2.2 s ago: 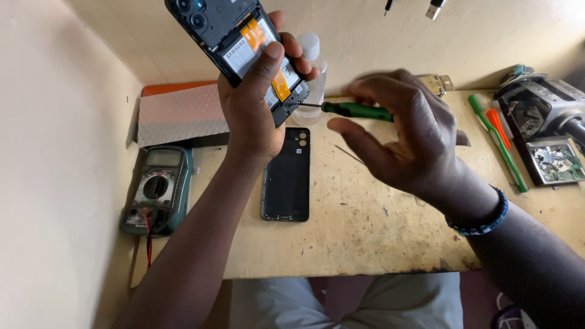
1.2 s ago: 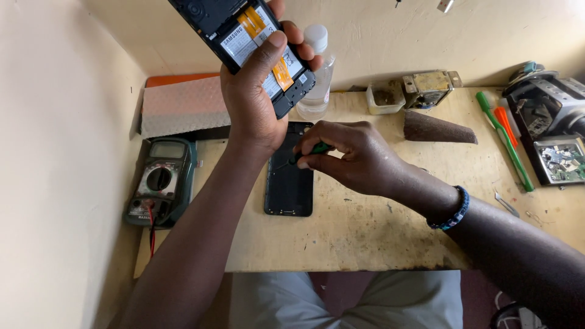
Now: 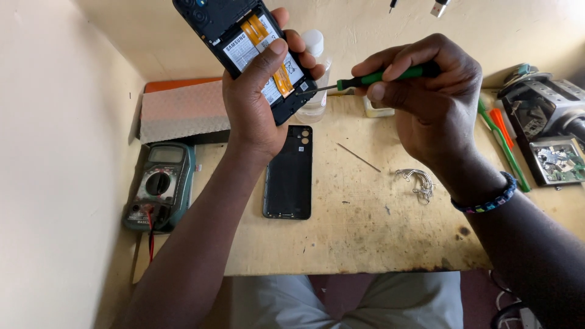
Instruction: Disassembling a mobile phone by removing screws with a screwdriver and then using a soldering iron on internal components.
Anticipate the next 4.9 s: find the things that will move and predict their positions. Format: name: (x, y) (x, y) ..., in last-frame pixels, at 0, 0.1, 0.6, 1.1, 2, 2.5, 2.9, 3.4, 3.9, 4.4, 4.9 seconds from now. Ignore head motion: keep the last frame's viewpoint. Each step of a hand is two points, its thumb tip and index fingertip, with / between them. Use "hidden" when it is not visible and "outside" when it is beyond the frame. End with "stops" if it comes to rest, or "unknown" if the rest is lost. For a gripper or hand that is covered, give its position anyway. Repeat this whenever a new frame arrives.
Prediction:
opened smartphone with exposed battery: (249, 46) (248, 45) (249, 46) (248, 46) (262, 46) (262, 47) (267, 48) (258, 44) (247, 44) (252, 46) (254, 45)
green-handled screwdriver: (367, 81) (363, 83) (355, 88) (353, 88) (341, 122) (356, 123) (361, 118) (366, 92) (352, 140) (325, 138) hidden
black phone back cover: (288, 173) (288, 173) (288, 173) (288, 173) (288, 173) (288, 173) (288, 173) (288, 173) (288, 173) (288, 173) (313, 184)
left hand: (280, 48)/(282, 16) (280, 48)/(282, 16) (282, 47)/(283, 14) (280, 47)/(281, 15) (261, 41)/(297, 20) (227, 43)/(297, 24) (225, 43)/(301, 25) (218, 38)/(296, 11) (201, 27)/(267, 15) (210, 31)/(277, 26) (209, 29)/(281, 28)
right hand: (366, 94)/(392, 75) (364, 94)/(386, 78) (354, 99)/(373, 85) (351, 99)/(373, 85) (332, 131)/(346, 131) (343, 125)/(351, 114) (344, 123)/(364, 108) (371, 82)/(381, 77) (355, 140)/(345, 129) (327, 159)/(321, 144) (317, 146)/(313, 149)

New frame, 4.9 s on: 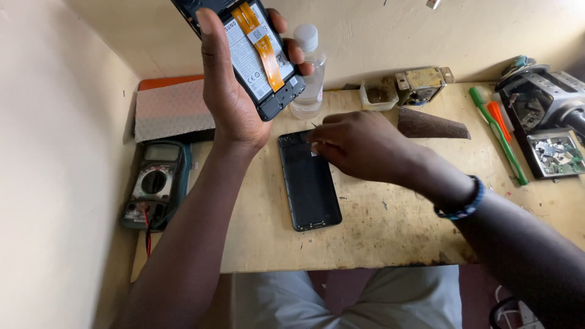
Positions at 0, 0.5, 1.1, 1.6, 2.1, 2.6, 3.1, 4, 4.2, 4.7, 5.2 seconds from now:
opened smartphone with exposed battery: (243, 38) (252, 40) (223, 21) (281, 132) (196, 103) (192, 105) (204, 106) stops
green-handled screwdriver: hidden hidden (376, 152) (376, 152) (376, 152) (376, 152) (376, 152) (376, 152) (376, 152) (371, 129) (368, 129)
black phone back cover: (310, 181) (310, 180) (307, 188) (307, 188) (307, 188) (307, 188) (309, 183) (363, 184) (384, 173) (381, 177) (381, 177)
small black SIM tray: hidden hidden hidden (332, 164) hidden hidden hidden (368, 103) (357, 117) (347, 118) (338, 110)
left hand: (199, 24)/(274, 22) (208, 26)/(274, 11) outside/(249, 13) (293, 109)/(243, 120) outside outside/(193, 10) (283, 98)/(286, 110) (339, 173)/(305, 163) (355, 167)/(320, 167) (330, 149)/(309, 155) (324, 138)/(320, 145)
right hand: (314, 143)/(309, 145) (308, 154)/(305, 143) (334, 152)/(330, 161) (325, 116)/(312, 112) (234, 89)/(232, 101) (226, 114)/(236, 91) (327, 164)/(322, 151) (383, 106)/(380, 108) (367, 120)/(363, 118) (359, 114)/(348, 115) (360, 109)/(358, 109)

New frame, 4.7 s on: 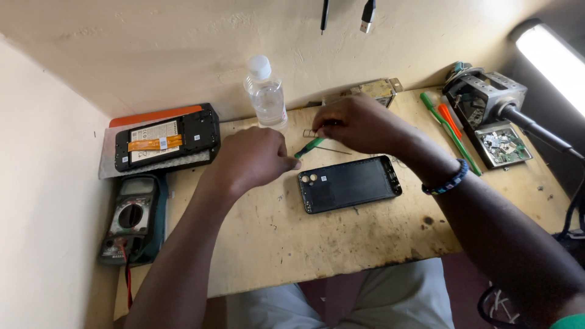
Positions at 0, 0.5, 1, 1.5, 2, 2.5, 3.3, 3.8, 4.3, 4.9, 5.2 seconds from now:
green-handled screwdriver: (309, 147) (313, 146) (320, 131) (315, 134) stops
curled brown sandpaper: (385, 134) (385, 134) (385, 134) (385, 134) (385, 134) (373, 138) (301, 127) (246, 157) (242, 158) (243, 158) (244, 152)
left hand: (297, 164)/(279, 171) (291, 154)/(289, 161) (301, 142)/(298, 145) (313, 176)/(311, 175) (333, 151)/(333, 153) (342, 153)/(344, 139) (232, 54)/(244, 76) (202, 49)/(222, 79) (213, 54)/(229, 84) (226, 58)/(234, 99) (311, 113)/(293, 135)
right hand: (319, 129)/(310, 131) (320, 124)/(319, 124) (341, 127)/(341, 127) (402, 96)/(401, 96) (387, 79)/(394, 90) (392, 132)/(380, 130) (311, 142)/(318, 127) (253, 196)/(249, 162) (246, 191)/(245, 162) (246, 186)/(249, 170) (354, 133)/(337, 143)

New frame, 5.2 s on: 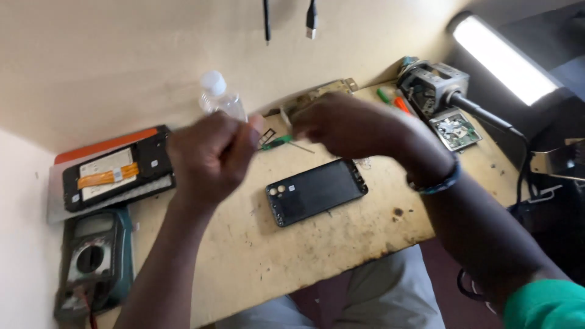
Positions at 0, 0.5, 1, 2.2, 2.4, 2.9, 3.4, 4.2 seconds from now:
black phone back cover: (316, 192) (316, 192) (316, 192) (316, 192) (329, 189) (296, 208) (306, 205) (310, 205)
tangled solder wire: (363, 164) (349, 137) (377, 89) (328, 145) hidden hidden hidden hidden
black corded soldering iron: (477, 111) (477, 111) (477, 111) (451, 58) (410, 52) (365, 80) (361, 82) (348, 97)
left hand: (261, 123)/(248, 146) (332, 146)/(325, 142) (362, 99)/(365, 106) (337, 148)/(330, 149) (326, 172)/(317, 157) (304, 180)/(284, 176) (301, 159)/(297, 143) (278, 142)/(288, 160)
right hand: (312, 136)/(297, 147) (362, 126)/(348, 129) (382, 57)/(376, 59) (510, 37)/(481, 53) (446, 7)/(434, 32) (386, 36)/(376, 59) (346, 76)/(365, 67) (334, 93)/(351, 83)

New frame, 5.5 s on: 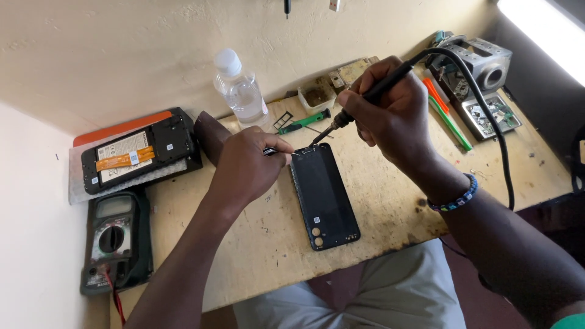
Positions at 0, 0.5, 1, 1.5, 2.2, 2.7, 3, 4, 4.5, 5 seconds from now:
tangled solder wire: (274, 152) (285, 164) (279, 154) stops
black corded soldering iron: (363, 101) (363, 100) (354, 97) (358, 107) (349, 113) (349, 115) stops
left hand: (289, 154)/(294, 151) (291, 167)/(302, 164) (287, 159)/(292, 159) (291, 161)/(296, 164) stops
right hand: (342, 97)/(366, 94) (342, 96)/(362, 92) (342, 111)/(359, 89) (336, 106)/(357, 102) (326, 116)/(344, 110) (326, 117)/(342, 111) (324, 118)/(340, 113) stops

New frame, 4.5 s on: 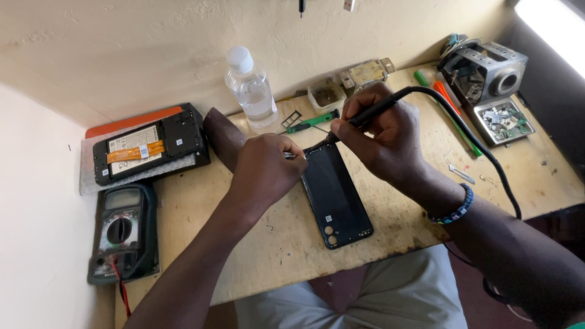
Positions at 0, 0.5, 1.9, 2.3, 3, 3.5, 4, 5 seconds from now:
black corded soldering iron: (358, 120) (358, 121) (359, 120) (358, 122) (360, 121) (359, 122) (359, 123) (373, 111)
right hand: (334, 121)/(351, 116) (333, 122)/(351, 118) (335, 121)/(353, 117) (333, 123)/(351, 119) (335, 122)/(351, 119) (335, 122)/(351, 118) (335, 123)/(351, 119) (351, 105)/(368, 104)

